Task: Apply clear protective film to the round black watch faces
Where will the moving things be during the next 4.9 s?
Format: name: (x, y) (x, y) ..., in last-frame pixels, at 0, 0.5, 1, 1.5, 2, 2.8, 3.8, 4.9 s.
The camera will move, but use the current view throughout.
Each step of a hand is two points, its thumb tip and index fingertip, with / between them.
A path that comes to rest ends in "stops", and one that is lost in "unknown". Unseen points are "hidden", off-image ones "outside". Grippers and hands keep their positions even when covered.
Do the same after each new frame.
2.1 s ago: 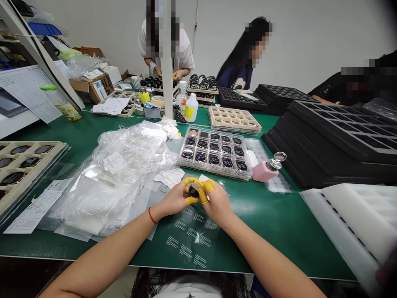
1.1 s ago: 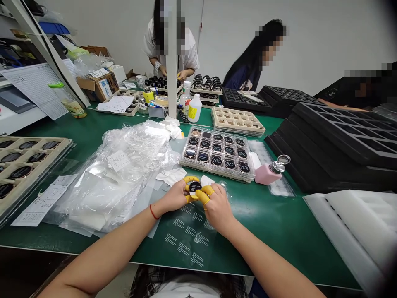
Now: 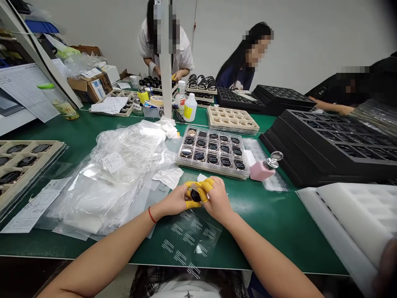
round black watch face: (195, 195) (194, 190) (212, 147) (200, 130) (201, 131) stops
round black watch face with rose-gold back: (192, 132) (192, 132) (192, 132) (191, 132) (191, 131) (196, 192) (191, 191) (190, 194)
clear sheet of printed protective films: (190, 242) (190, 242) (190, 242) (190, 242) (190, 242) (190, 242) (192, 237) (192, 233)
small white wiping cloth: (202, 179) (210, 181) (202, 182) (202, 182) (202, 182) (202, 182) (202, 182) (190, 186)
left hand: (203, 204)/(202, 192) (200, 201)/(199, 184) (194, 187)/(191, 169) (195, 188)/(194, 173) (192, 180)/(192, 171) (203, 204)/(203, 180) (196, 204)/(201, 187) (198, 199)/(201, 184)
right hand: (201, 189)/(197, 189) (214, 179)/(212, 172) (205, 147)/(205, 142) (195, 129)/(196, 128) (193, 132)/(191, 127) (199, 192)/(196, 188) (198, 197)/(201, 201) (195, 189)/(190, 188)

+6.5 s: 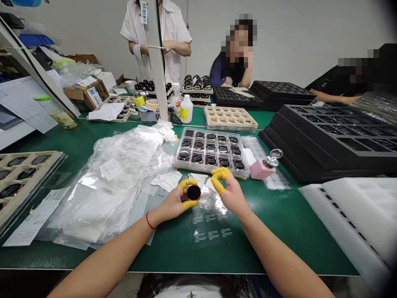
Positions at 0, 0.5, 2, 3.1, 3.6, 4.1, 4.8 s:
round black watch face with rose-gold back: (194, 193) (195, 194) (195, 194) (193, 194) (191, 189) (188, 186) (191, 190)
right hand: (212, 180)/(212, 183) (201, 190)/(201, 194) (202, 190)/(200, 192) (200, 187)/(197, 187) (201, 196)/(190, 196) (204, 188)/(198, 184) (200, 184)/(196, 181)

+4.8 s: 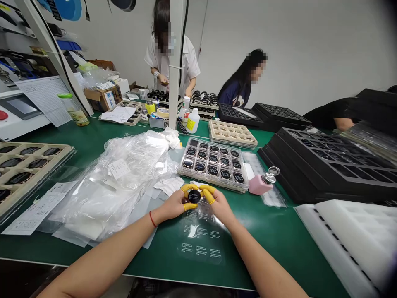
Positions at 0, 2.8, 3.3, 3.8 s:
clear plastic tray of black watch faces: (213, 164) hidden hidden outside
right hand: (203, 192)/(198, 189) (232, 181)/(236, 169) (230, 180)/(229, 173) (230, 180)/(227, 174)

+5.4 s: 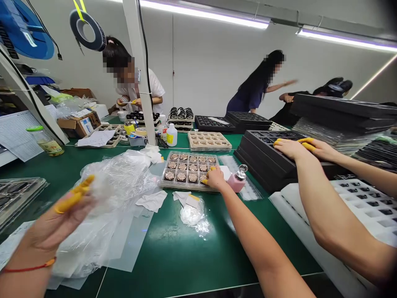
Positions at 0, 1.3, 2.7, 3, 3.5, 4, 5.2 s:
round black watch face with rose-gold back: (204, 179) (174, 213) (170, 212) (172, 210) (170, 208) (161, 197) (173, 210)
small white wiping cloth: (181, 198) (181, 198) (172, 212) (168, 216) (168, 211) (179, 199) (179, 196)
left hand: (98, 196)/(102, 180) (179, 220)/(180, 203) (176, 220)/(178, 206) (175, 217)/(176, 204) (174, 214)/(174, 201) (168, 201)/(163, 191) (177, 217)/(176, 203)
right hand: (205, 180)/(208, 177) (176, 212)/(176, 210) (171, 213)/(168, 215) (171, 213)/(166, 215) (171, 211)/(168, 212) (185, 199)/(183, 190) (184, 197)/(187, 202)

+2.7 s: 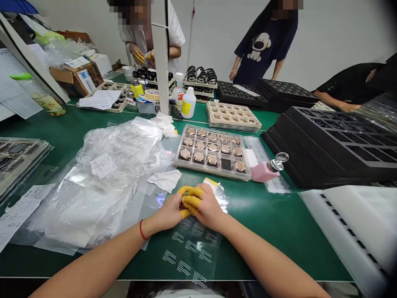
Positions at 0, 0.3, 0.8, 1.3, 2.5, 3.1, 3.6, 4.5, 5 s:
round black watch face with rose-gold back: (187, 199) (189, 196) (187, 193) (177, 180) (191, 198) (191, 201) stops
small white wiping cloth: (188, 197) (183, 202) (184, 196) (198, 185) stops
left hand: (194, 209)/(197, 193) (193, 205)/(194, 189) (192, 202)/(191, 186) (186, 189)/(179, 173) (197, 208)/(194, 189) (195, 210)/(198, 191) (195, 210)/(197, 191) (198, 210)/(198, 192) (198, 210)/(198, 192)
right hand: (188, 201)/(184, 201) (188, 201)/(183, 202) (188, 198)/(184, 198) (206, 187)/(204, 176) (208, 187)/(210, 192) (195, 194)/(197, 199) stops

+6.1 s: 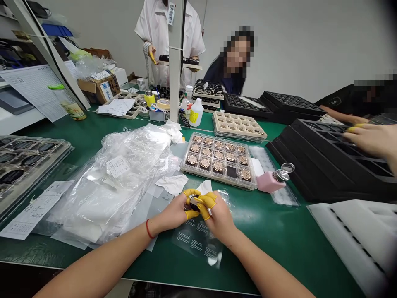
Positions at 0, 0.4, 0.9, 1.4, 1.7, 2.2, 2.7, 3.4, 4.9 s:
round black watch face with rose-gold back: (195, 204) (199, 204) (195, 197) (196, 198) (213, 191) (234, 168) (234, 170) stops
round black watch face with rose-gold back: (218, 166) (218, 166) (218, 166) (218, 166) (218, 166) (218, 166) (221, 167) (192, 197) (196, 202)
left hand: (202, 213)/(203, 196) (205, 214)/(204, 197) (201, 207)/(199, 189) (201, 209)/(200, 191) (202, 210)/(201, 188) (201, 203)/(201, 191) (202, 203)/(202, 193) (202, 207)/(204, 188) (201, 216)/(201, 196)
right hand: (201, 205)/(196, 205) (210, 193)/(206, 193) (214, 189)/(211, 186) (213, 191)/(210, 186) (214, 186)/(212, 175) (232, 167)/(228, 164) (219, 166)/(221, 165) (202, 198)/(195, 197) (219, 191)/(216, 191)

